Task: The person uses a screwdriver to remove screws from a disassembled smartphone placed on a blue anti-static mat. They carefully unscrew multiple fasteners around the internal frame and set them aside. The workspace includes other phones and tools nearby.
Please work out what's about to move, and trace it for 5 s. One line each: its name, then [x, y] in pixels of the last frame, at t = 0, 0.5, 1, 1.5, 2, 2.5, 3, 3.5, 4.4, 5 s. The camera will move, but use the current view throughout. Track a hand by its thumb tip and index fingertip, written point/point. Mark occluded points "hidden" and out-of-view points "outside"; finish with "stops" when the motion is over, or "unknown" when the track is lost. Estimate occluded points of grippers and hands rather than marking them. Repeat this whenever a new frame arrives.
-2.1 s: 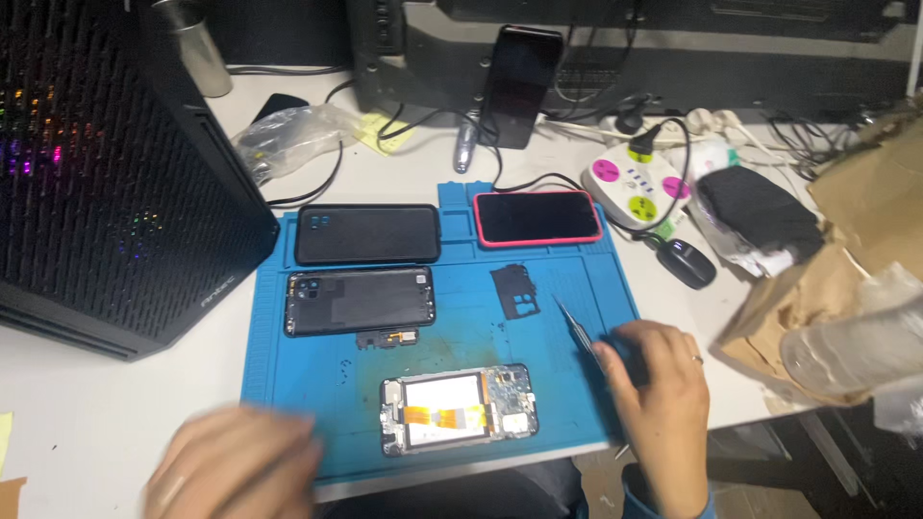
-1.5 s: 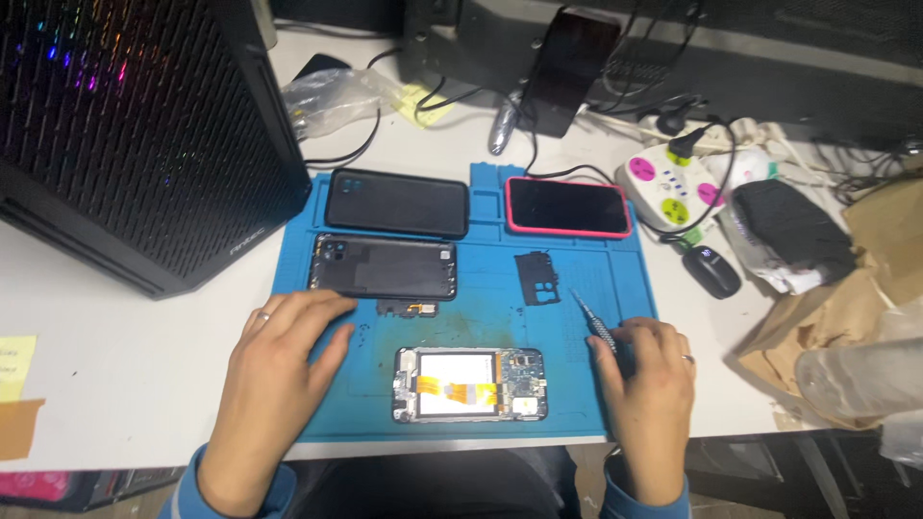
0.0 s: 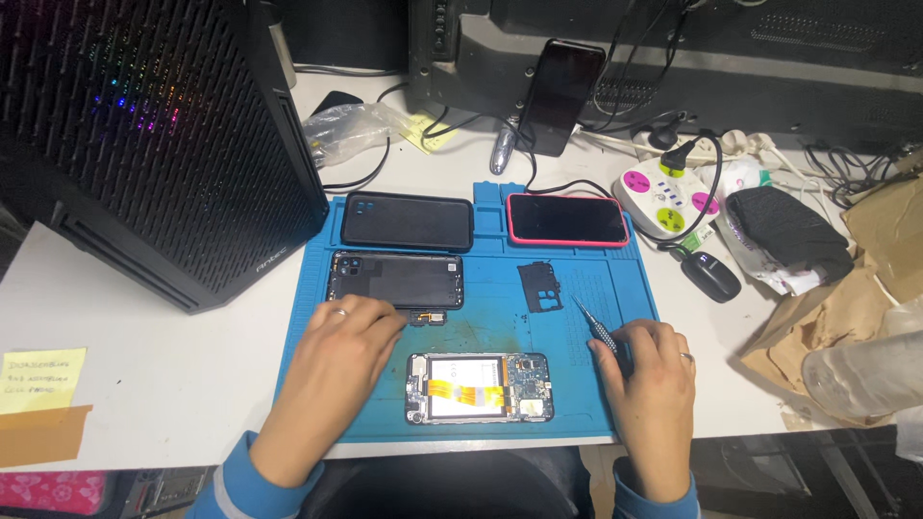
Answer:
small black speaker module: [423, 317] [418, 321] [409, 370] [416, 368] [413, 365] [417, 379] stops
left hand: [397, 338]/[402, 326] [413, 334]/[412, 321] [400, 373]/[398, 370] [401, 383]/[397, 372] [394, 387]/[399, 379] [416, 409]/[410, 396] [408, 414]/[420, 399] [397, 405]/[421, 397] [383, 414]/[422, 398] [366, 399]/[419, 377]
right hand: [596, 346]/[614, 343] [595, 348]/[615, 345] [597, 347]/[617, 339] [597, 347]/[616, 339] [596, 346]/[617, 342] [595, 347]/[614, 343] [594, 345]/[613, 341] [596, 344]/[613, 340] [434, 445]/[428, 415] [430, 432]/[415, 417]

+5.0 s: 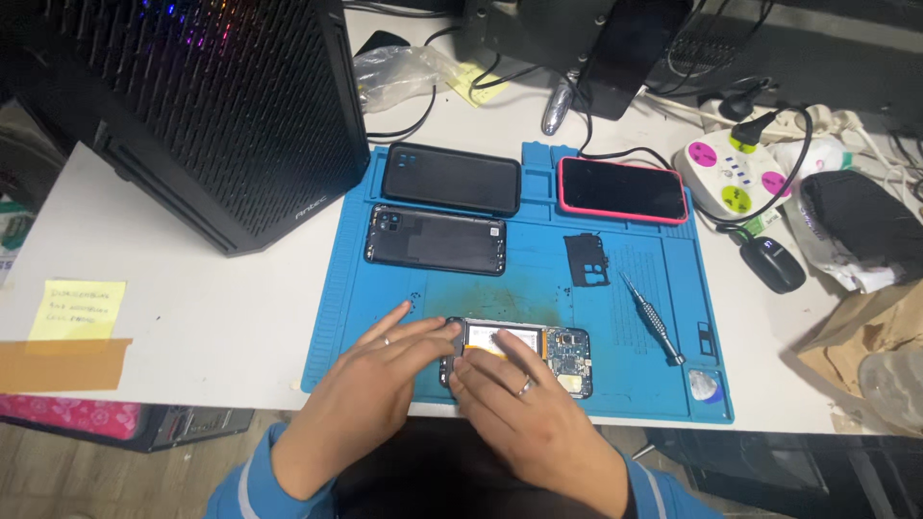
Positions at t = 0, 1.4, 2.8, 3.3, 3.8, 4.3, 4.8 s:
small black speaker module: [451, 350] [459, 358] hidden [471, 350] stops
precision screwdriver: [652, 320] [654, 314] [580, 361] [419, 290] [427, 288] [431, 290] [481, 344]
left hand: [403, 362]/[458, 345] [469, 393]/[478, 323] [461, 372]/[491, 343] [440, 308]/[440, 294] [446, 301]/[454, 289] [449, 304]/[458, 284] [474, 349]/[483, 312]
right hand: [469, 402]/[453, 386] [644, 327]/[666, 310] [597, 365]/[605, 333] [588, 354]/[585, 323] [567, 358]/[557, 335] [560, 360]/[552, 339] [557, 359]/[548, 336]

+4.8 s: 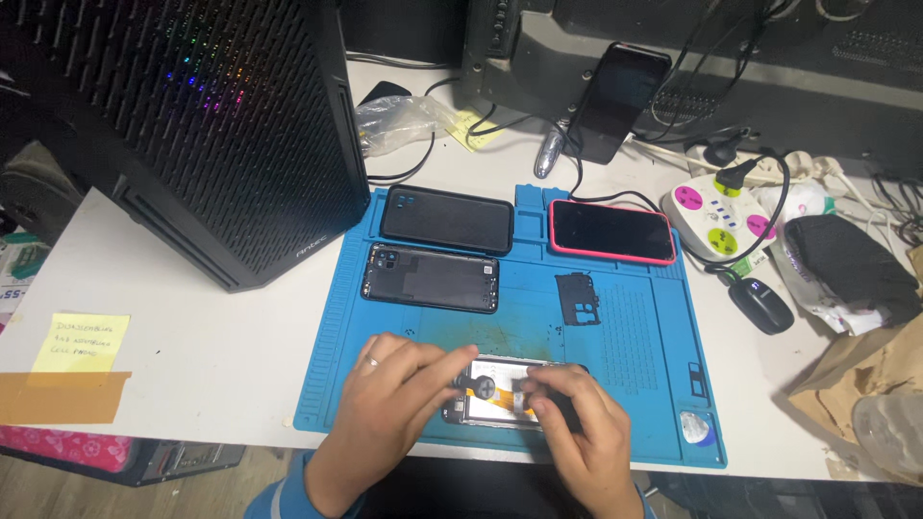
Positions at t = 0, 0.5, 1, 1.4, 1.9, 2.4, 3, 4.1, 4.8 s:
precision screwdriver: [467, 383] [475, 383] [475, 384] [474, 386] [469, 387] [497, 452] [617, 386] stops
left hand: [459, 389]/[468, 352] [449, 377]/[479, 364] [456, 382]/[476, 363] [457, 382]/[474, 364] [455, 386]/[470, 365] [474, 419]/[479, 389] [402, 329]/[404, 328] [408, 325]/[407, 327] [449, 350]/[447, 353]
right hand: [540, 400]/[533, 377] [523, 482]/[533, 493] [533, 451]/[531, 426] [468, 505]/[522, 362] [457, 482]/[520, 344] [533, 499]/[532, 456] [608, 393]/[611, 373] [607, 394]/[609, 374] [604, 394]/[603, 376]

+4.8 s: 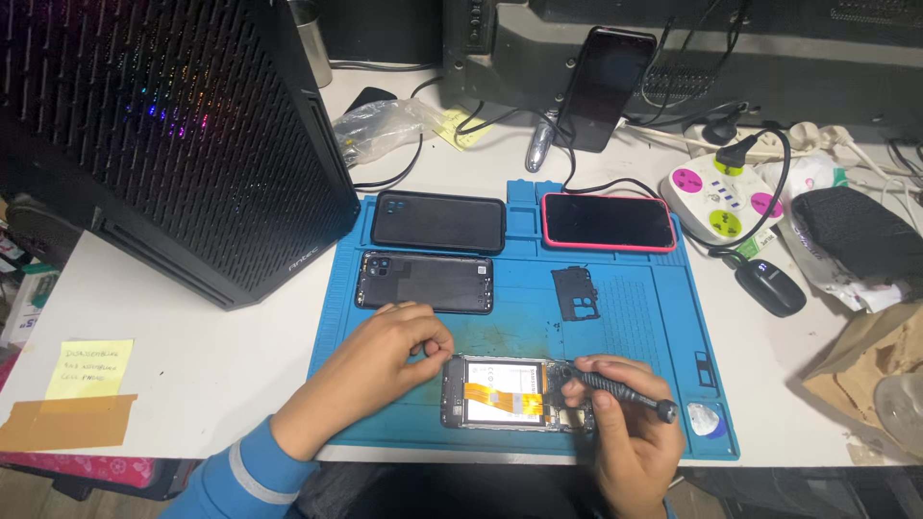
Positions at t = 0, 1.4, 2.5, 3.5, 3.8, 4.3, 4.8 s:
precision screwdriver: [616, 389] [614, 389] [613, 387] [616, 388] [616, 387] [617, 387] [531, 352]
left hand: [446, 354]/[444, 358] [444, 365]/[450, 358] [414, 327]/[399, 339] [462, 354]/[461, 359] [465, 356]/[465, 359] [451, 359]/[458, 349] [460, 435]/[466, 409]
right hand: [603, 392]/[601, 373] [604, 394]/[603, 372] [601, 393]/[603, 371] [607, 395]/[605, 374] [606, 395]/[604, 374] [606, 395]/[607, 372] [525, 360]/[519, 340]

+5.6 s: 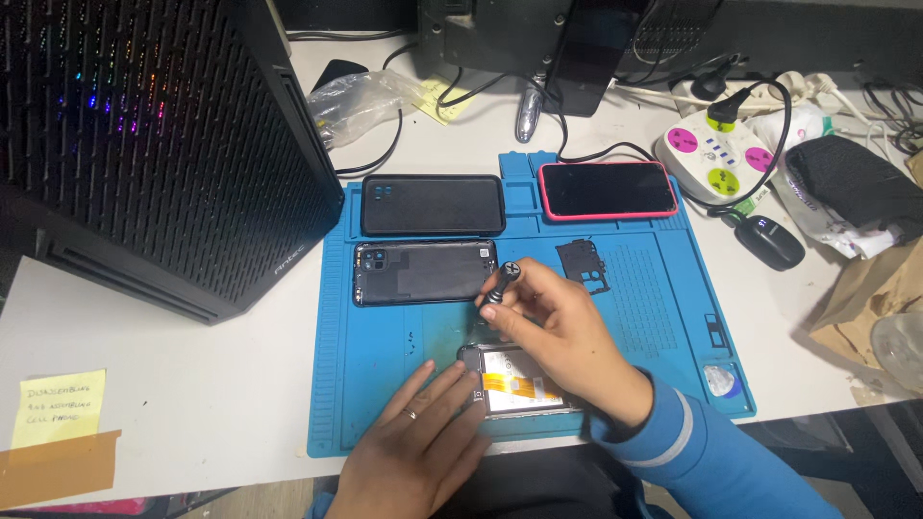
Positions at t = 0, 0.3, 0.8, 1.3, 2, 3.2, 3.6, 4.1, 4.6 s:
precision screwdriver: [495, 296] [495, 295] [495, 295] [494, 295] [486, 312] [478, 313] [489, 309] [479, 318] [482, 313]
right hand: [486, 310]/[493, 307] [487, 311]/[504, 312] [485, 311]/[509, 316] [484, 312]/[506, 314] [491, 307]/[471, 311] [476, 320]/[484, 315] [480, 311]/[506, 313] [470, 328]/[487, 318] [487, 314]/[475, 310]

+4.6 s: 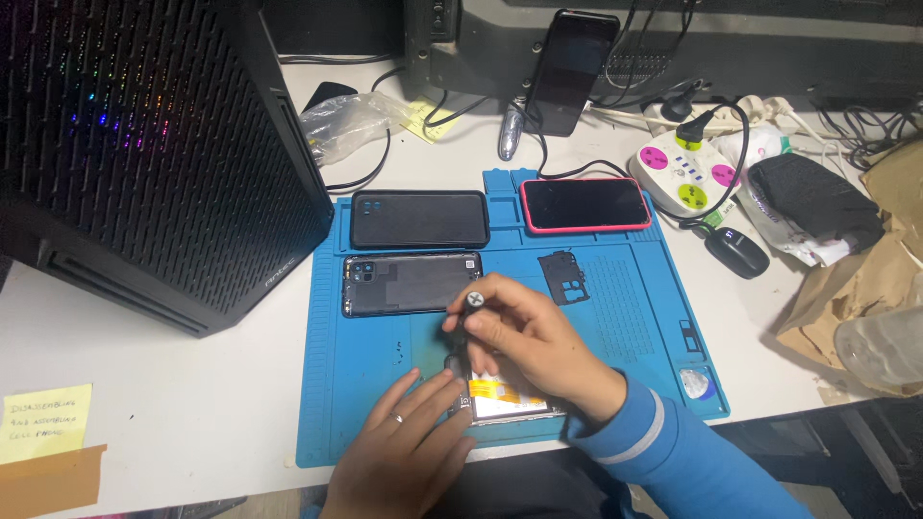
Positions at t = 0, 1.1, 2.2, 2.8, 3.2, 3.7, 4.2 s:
precision screwdriver: [466, 320] [467, 328] [487, 299] [484, 304] [483, 312] [486, 314] [478, 315]
right hand: [470, 321]/[459, 318] [456, 337]/[483, 331] [473, 310]/[506, 310] [469, 317]/[497, 319] [473, 320]/[505, 324] [470, 324]/[501, 322] [469, 325]/[495, 323]

